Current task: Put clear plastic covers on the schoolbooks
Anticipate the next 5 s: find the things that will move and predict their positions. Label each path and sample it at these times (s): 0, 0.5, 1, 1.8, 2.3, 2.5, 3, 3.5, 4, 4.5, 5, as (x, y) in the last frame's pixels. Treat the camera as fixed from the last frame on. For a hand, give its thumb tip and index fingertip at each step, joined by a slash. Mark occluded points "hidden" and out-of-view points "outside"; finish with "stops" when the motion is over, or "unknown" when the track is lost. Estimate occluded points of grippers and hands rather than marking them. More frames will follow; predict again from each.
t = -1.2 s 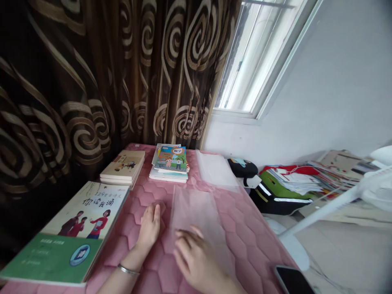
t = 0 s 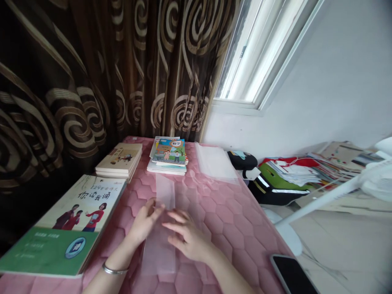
clear plastic book cover: (161, 225) (164, 226) (181, 224) (177, 222) (179, 222) (174, 219) stops
blue illustrated math textbook: (169, 151) (169, 151) (169, 151) (169, 151) (169, 151) (169, 151) (168, 153) (167, 158) (184, 180) (208, 219) (208, 216)
left hand: (161, 205)/(163, 205) (155, 204)/(150, 202) (134, 200)/(134, 194) (175, 227)/(182, 213) (175, 231)/(177, 214) stops
right hand: (169, 236)/(162, 224) (190, 214)/(193, 201) (223, 206)/(222, 202) (199, 211)/(199, 197) (198, 217)/(197, 202) (189, 186)/(189, 183) (180, 158)/(181, 160) (179, 166)/(178, 168) (205, 193)/(206, 193) (227, 225)/(238, 237) (224, 206)/(229, 217)

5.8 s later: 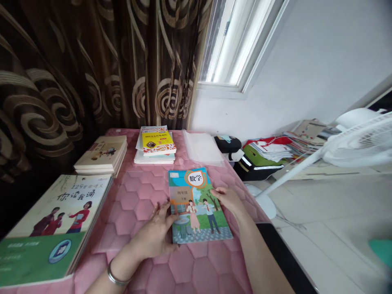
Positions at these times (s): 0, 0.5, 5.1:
clear plastic book cover: (163, 204) (163, 204) (174, 189)
blue illustrated math textbook: (195, 202) (195, 204) (174, 230)
left hand: (173, 250)/(179, 216) (174, 254)/(179, 219) (172, 207)/(176, 204)
right hand: (211, 190)/(217, 197) (210, 191)/(215, 198) (181, 273)/(176, 256)

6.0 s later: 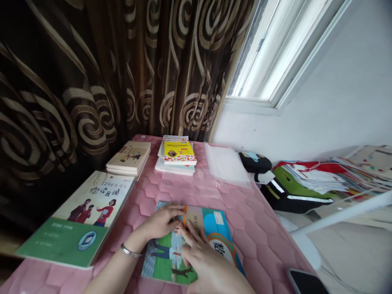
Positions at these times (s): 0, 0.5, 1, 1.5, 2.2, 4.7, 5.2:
clear plastic book cover: (193, 198) (191, 199) (195, 186) (194, 188) (193, 192) (193, 187) (193, 185)
blue illustrated math textbook: (192, 241) (193, 250) (191, 239) (194, 238) (192, 242) stops
left hand: (179, 223)/(188, 215) (163, 191)/(171, 205) (167, 197)/(162, 202) unknown
right hand: (191, 291)/(185, 268) (199, 225)/(199, 236) (178, 213)/(176, 200) (176, 216)/(174, 201) (171, 220)/(170, 207) (223, 200)/(224, 196) (225, 201)/(224, 195)

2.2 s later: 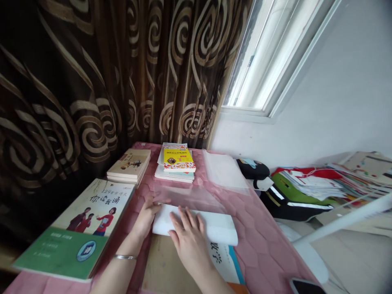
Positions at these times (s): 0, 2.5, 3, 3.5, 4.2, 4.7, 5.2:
left hand: (164, 205)/(162, 193) (169, 202)/(163, 197) (168, 202)/(163, 198) (166, 203)/(162, 200) stops
right hand: (172, 228)/(171, 214) (223, 207)/(224, 202) (224, 208)/(224, 202) (225, 207)/(226, 206) (225, 207)/(223, 210) (225, 207)/(226, 213) (225, 208)/(226, 214)

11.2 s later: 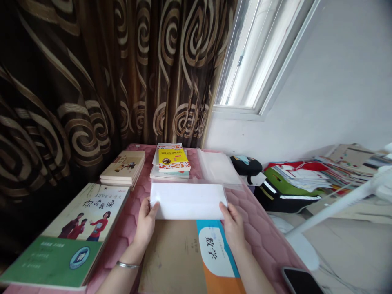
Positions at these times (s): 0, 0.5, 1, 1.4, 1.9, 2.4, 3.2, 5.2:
clear plastic book cover: (187, 190) (187, 190) (187, 190) (188, 190) (187, 190) (187, 190) (187, 191) (184, 182)
left hand: (158, 202)/(156, 201) (158, 202)/(156, 201) (158, 202)/(155, 202) (159, 203)/(155, 201) (158, 202)/(155, 201) (159, 202)/(155, 201) (155, 204)/(153, 202) (165, 177)/(163, 177)
right hand: (220, 204)/(220, 211) (220, 204)/(219, 208) (220, 204)/(220, 211) (220, 204)/(219, 210) (220, 204)/(219, 210) (220, 204)/(220, 211) (220, 204)/(217, 206) (213, 194)/(220, 186)

